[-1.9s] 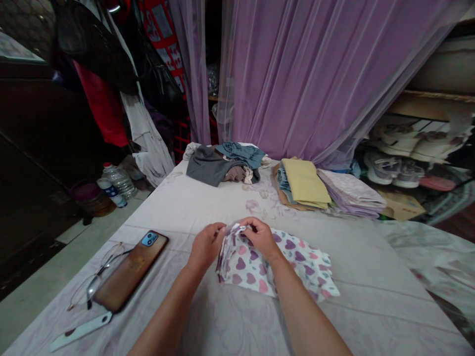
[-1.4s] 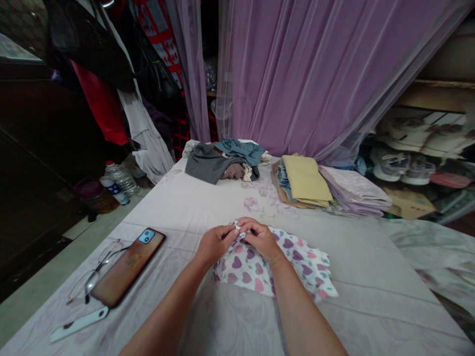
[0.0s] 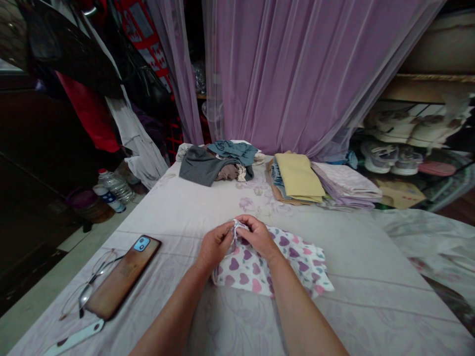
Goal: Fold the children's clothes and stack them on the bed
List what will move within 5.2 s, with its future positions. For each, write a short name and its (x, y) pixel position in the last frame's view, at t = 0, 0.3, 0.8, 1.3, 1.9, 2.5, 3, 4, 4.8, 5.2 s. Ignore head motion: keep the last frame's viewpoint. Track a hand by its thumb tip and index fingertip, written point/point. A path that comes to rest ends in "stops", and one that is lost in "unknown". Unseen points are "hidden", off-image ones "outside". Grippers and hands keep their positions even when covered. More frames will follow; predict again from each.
white heart-patterned children's garment: (263, 261) (263, 261) (269, 257) (269, 252) (278, 240) (285, 225) (292, 226) (262, 203) (266, 238) (264, 237)
left hand: (233, 233)/(240, 225) (232, 233)/(239, 225) (226, 237)/(232, 242) (240, 244)/(242, 229) (235, 222)/(235, 208) (223, 187)/(226, 190) (244, 180)/(233, 193) (252, 226)/(260, 217) (265, 297)/(281, 295) (268, 302)/(284, 298)
right hand: (237, 230)/(235, 221) (237, 229)/(234, 221) (257, 211)/(259, 208) (268, 202)/(270, 200) (283, 177)/(283, 177) (310, 161)/(306, 159) (328, 157)/(323, 156) (300, 198)/(296, 192) (322, 258)/(310, 242) (293, 253)/(290, 257)

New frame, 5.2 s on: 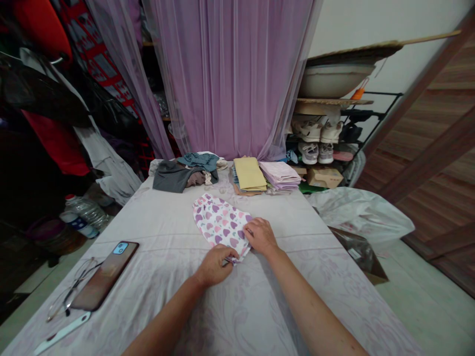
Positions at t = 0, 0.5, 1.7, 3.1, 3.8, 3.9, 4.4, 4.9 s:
white heart-patterned children's garment: (223, 223) (226, 229) (225, 224) (227, 227) (225, 222) (226, 224) (233, 230) (221, 223)
left hand: (227, 268)/(238, 262) (227, 228)/(229, 223) (233, 245)/(231, 227) (235, 270)/(236, 263) (228, 252)/(227, 258) (226, 250)/(225, 257) (225, 250)/(224, 260) (198, 212)/(200, 219)
right hand: (244, 231)/(243, 234) (252, 235)/(249, 236) (259, 233)/(252, 233) (262, 232)/(255, 230) (266, 238)/(254, 227) (263, 237)/(253, 225) (268, 234)/(262, 234) (227, 200)/(223, 189)

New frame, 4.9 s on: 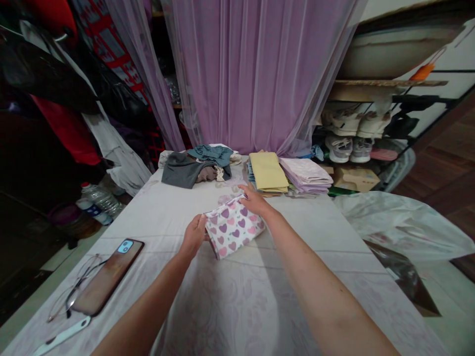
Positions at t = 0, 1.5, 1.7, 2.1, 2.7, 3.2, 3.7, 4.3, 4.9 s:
white heart-patterned children's garment: (234, 226) (231, 226) (230, 226) (230, 224) (232, 218) (235, 246) stops
left hand: (208, 213)/(211, 220) (231, 243)/(222, 218) (225, 247)/(218, 220) (221, 260)/(220, 244) (204, 227)/(206, 227) (204, 223)/(206, 224) (206, 232)/(207, 236) (208, 223)/(205, 231) (203, 223)/(203, 229)
right hand: (241, 200)/(237, 187) (237, 217)/(236, 205) (243, 212)/(241, 204) (261, 229)/(253, 220) (262, 215)/(254, 211) (258, 220)/(255, 218) (261, 235)/(257, 232) (258, 223)/(256, 226) (255, 221)/(253, 225)

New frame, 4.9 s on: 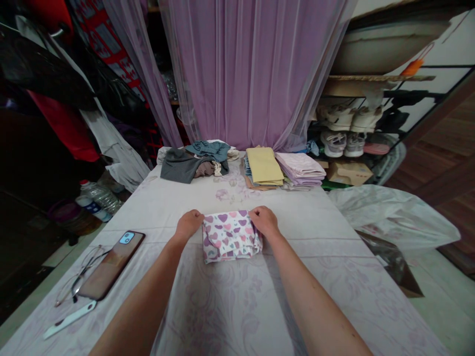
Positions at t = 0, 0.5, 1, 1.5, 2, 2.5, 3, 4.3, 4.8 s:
white heart-patterned children's garment: (231, 235) (232, 235) (231, 235) (230, 237) (231, 236) (232, 235) (231, 237) hidden (257, 163)
left hand: (201, 215)/(201, 221) (204, 217)/(203, 221) (203, 217)/(202, 221) (227, 230)/(228, 218) (228, 238)/(222, 218) (206, 225)/(201, 217) (207, 229)/(204, 218) (195, 222)/(196, 214) (195, 222)/(196, 215)
right hand: (251, 212)/(250, 217) (249, 213)/(247, 211) (254, 213)/(253, 207) (233, 223)/(230, 213) (240, 230)/(239, 216) (256, 218)/(255, 209) (230, 222)/(226, 212) unknown

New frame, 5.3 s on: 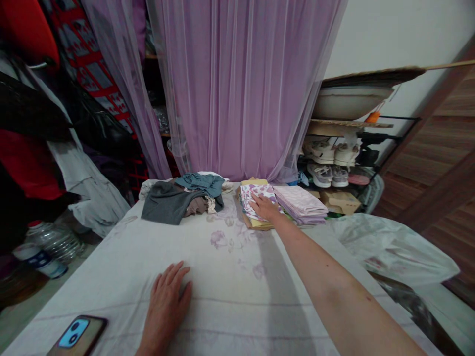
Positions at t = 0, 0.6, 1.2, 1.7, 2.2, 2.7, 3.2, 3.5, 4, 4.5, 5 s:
teal children's shorts: (202, 184) (202, 184) (202, 184) (202, 184) (202, 184) (214, 207) (219, 252) (221, 252) (236, 259) (234, 260) (248, 268)
left hand: (185, 283)/(188, 270) (185, 281)/(189, 268) (185, 278)/(189, 269) (201, 232)/(202, 226) (218, 205)/(215, 199) (226, 226)/(225, 234) (208, 256)/(205, 242) (214, 247)/(214, 247) (246, 244)/(248, 231) (218, 253)/(222, 246) (205, 244)/(213, 249)
right hand: (251, 202)/(252, 194) (257, 262)/(250, 255) (265, 257)/(260, 254) (266, 251)/(260, 250) (262, 252)/(257, 251) (263, 251)/(256, 249) (262, 254)/(255, 251) (260, 253)/(254, 250) (272, 246)/(269, 237) (253, 263)/(260, 236) (291, 236)/(281, 224)

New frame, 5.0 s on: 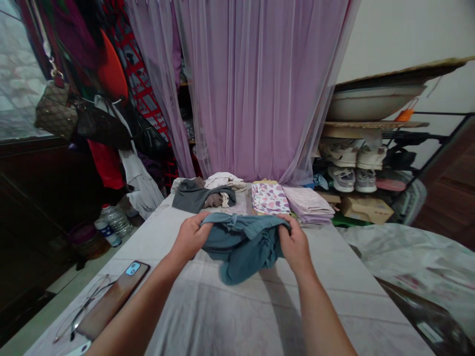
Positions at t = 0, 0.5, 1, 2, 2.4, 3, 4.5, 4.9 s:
teal children's shorts: (243, 242) (236, 263) (237, 262) (235, 259) (236, 269) (239, 270) (237, 263) (236, 262)
left hand: (211, 218)/(218, 224) (190, 235)/(190, 233) (182, 255)/(180, 254) (221, 279)/(208, 296) (211, 264)/(208, 272) (216, 231)/(216, 229) (177, 255)/(175, 246) (170, 252)/(172, 244)
right hand: (280, 223)/(276, 215) (259, 221)/(254, 214) (289, 260)/(298, 256) (258, 271)/(261, 285) (267, 256)/(269, 265) (255, 228)/(257, 226) (222, 311)/(222, 301) (229, 297)/(227, 296)

